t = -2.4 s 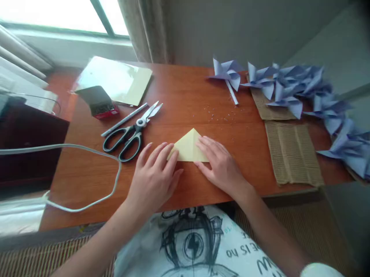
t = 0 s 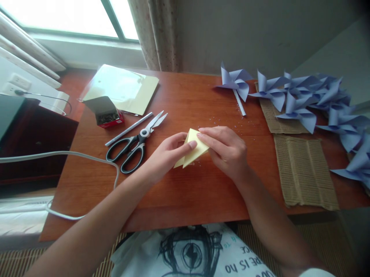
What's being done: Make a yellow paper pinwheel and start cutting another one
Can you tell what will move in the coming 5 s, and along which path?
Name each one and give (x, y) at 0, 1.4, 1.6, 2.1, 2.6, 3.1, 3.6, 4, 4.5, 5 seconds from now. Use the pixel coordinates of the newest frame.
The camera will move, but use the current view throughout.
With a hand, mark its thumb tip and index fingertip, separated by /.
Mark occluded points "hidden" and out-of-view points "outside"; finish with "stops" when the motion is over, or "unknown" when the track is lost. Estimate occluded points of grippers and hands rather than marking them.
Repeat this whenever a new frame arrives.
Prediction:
yellow square paper sheet: (194, 148) (207, 140) (207, 141) (204, 147) (196, 169) (200, 149) (201, 148) (202, 147) (202, 148) (184, 160)
left hand: (200, 144)/(200, 142) (198, 144)/(190, 142) (197, 145)/(190, 142) (186, 132)/(189, 140) (200, 153)/(198, 149) (189, 143)/(187, 144) (193, 144)/(190, 145) (194, 145)/(190, 145) (192, 142)/(189, 144) (188, 142)/(185, 141)
right hand: (207, 145)/(194, 137) (212, 132)/(216, 132) (211, 133)/(216, 132) (211, 137)/(209, 133) (199, 156)/(192, 139) (202, 160)/(197, 141) (204, 144)/(205, 151) (204, 143)/(205, 150) (205, 143)/(204, 151) (199, 157)/(184, 147)

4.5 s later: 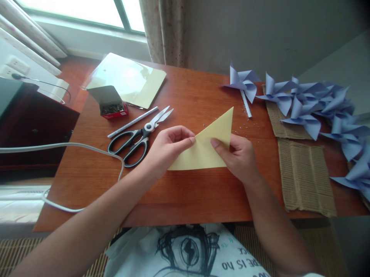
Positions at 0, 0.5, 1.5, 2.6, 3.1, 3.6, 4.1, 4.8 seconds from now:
yellow square paper sheet: (208, 146) (190, 158) (200, 157) (212, 145) (212, 145) (213, 145) (209, 154) (211, 154)
left hand: (199, 139)/(195, 141) (195, 139)/(192, 138) (208, 147)/(204, 138) (204, 145)/(199, 144) (205, 144)/(200, 144) (204, 144)/(199, 143) (206, 148)/(203, 153) (205, 148)/(203, 151)
right hand: (212, 142)/(209, 150) (204, 155)/(191, 144) (202, 151)/(201, 146) (221, 132)/(221, 136) (220, 133)/(221, 135) (219, 134)/(222, 137) (209, 143)/(211, 147) (216, 136)/(214, 141)

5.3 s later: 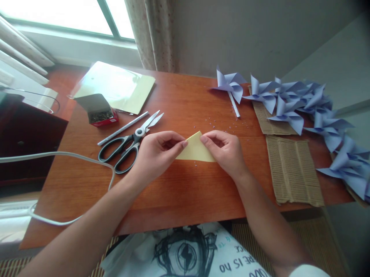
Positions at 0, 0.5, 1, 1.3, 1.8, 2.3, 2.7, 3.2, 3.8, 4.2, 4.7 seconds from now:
yellow square paper sheet: (195, 150) (189, 145) (181, 139) (177, 137) (182, 140) (181, 136) (181, 126) (146, 118) (136, 113) (154, 121) (168, 129)
black-handled scissors: (132, 139) (132, 139) (132, 139) (132, 139) (132, 139) (132, 139) (132, 139) (132, 139) (147, 153) (193, 158) (210, 150)
left hand: (190, 145)/(188, 148) (182, 138)/(179, 140) (173, 132)/(172, 134) (170, 131)/(169, 132) (176, 135)/(175, 136) (172, 129)/(171, 131) (182, 131)/(182, 137) (150, 118)/(146, 118) (138, 110)/(137, 114) (155, 119)/(159, 117) (169, 128)/(172, 126)
right hand: (200, 138)/(199, 142) (197, 143)/(198, 149) (197, 144)/(198, 150) (198, 151)/(198, 152) (194, 146)/(194, 151) (197, 145)/(195, 148) (192, 147)/(191, 144) (176, 159)/(164, 157) (150, 187)/(149, 174) (205, 173)/(207, 179) (217, 159)/(217, 148)

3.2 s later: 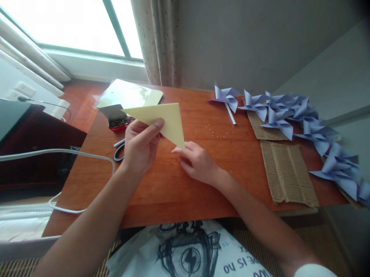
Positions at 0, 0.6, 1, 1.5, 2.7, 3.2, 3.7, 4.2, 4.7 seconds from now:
yellow square paper sheet: (162, 121) (154, 118) (166, 124) (176, 131) (187, 140) (190, 143) stops
black-handled scissors: (121, 150) (156, 151) (196, 156) (210, 151) (214, 145) (219, 148) stops
left hand: (166, 121)/(162, 121) (156, 115)/(154, 119) (168, 123)/(170, 122) (177, 130)/(179, 128) (191, 139)/(190, 137) (194, 142)/(191, 142) (195, 143)/(190, 145) stops
right hand: (181, 158)/(171, 156) (159, 181)/(158, 171) (206, 172)/(208, 177) (217, 160)/(217, 150) (209, 167)/(210, 149) (214, 168)/(219, 147) (215, 168)/(222, 146) stops

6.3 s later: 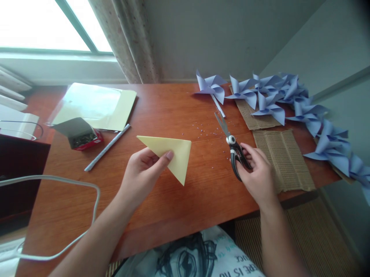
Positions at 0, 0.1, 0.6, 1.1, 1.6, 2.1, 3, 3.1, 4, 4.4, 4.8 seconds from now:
yellow square paper sheet: (172, 154) (172, 154) (172, 154) (172, 155) (163, 144) (165, 142) (165, 146) (165, 145) (167, 146) (171, 147) (170, 150)
left hand: (176, 154)/(175, 153) (176, 154)/(175, 153) (176, 154)/(176, 153) (174, 154)/(176, 151) (167, 147)/(166, 151) (173, 150)/(173, 141) (172, 152)/(171, 138) (172, 152)/(171, 139) (170, 152)/(168, 135) (175, 157)/(171, 135) (163, 148)/(163, 139)
right hand: (234, 159)/(239, 145) (238, 158)/(241, 145) (236, 151)/(238, 141) (235, 153)/(235, 141) (172, 164)/(175, 129) (169, 159)/(171, 128) (174, 159)/(172, 129) (174, 158)/(173, 129) (177, 155)/(173, 127) (183, 149)/(176, 125) (179, 155)/(176, 125)

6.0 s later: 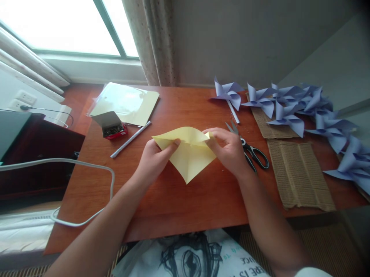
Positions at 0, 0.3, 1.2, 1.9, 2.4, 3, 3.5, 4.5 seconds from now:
yellow square paper sheet: (188, 152) (192, 148) (194, 145) (196, 145) (192, 134) (180, 125) (171, 120) (171, 122)
black-handled scissors: (248, 149) (248, 149) (248, 149) (248, 149) (248, 149) (243, 149) (233, 178) (210, 193)
left hand: (183, 143)/(182, 139) (182, 143)/(183, 136) (181, 140)/(186, 140) (190, 156)/(193, 145) (193, 156)/(189, 161) (190, 151)/(187, 155) (185, 146)/(185, 155) (186, 146)/(187, 153)
right hand: (204, 137)/(201, 142) (209, 135)/(210, 143) (212, 132)/(207, 135) (214, 131)/(212, 136) (242, 128)/(240, 125) (248, 162)/(252, 151) (240, 178)/(222, 166) (211, 203)/(206, 184)

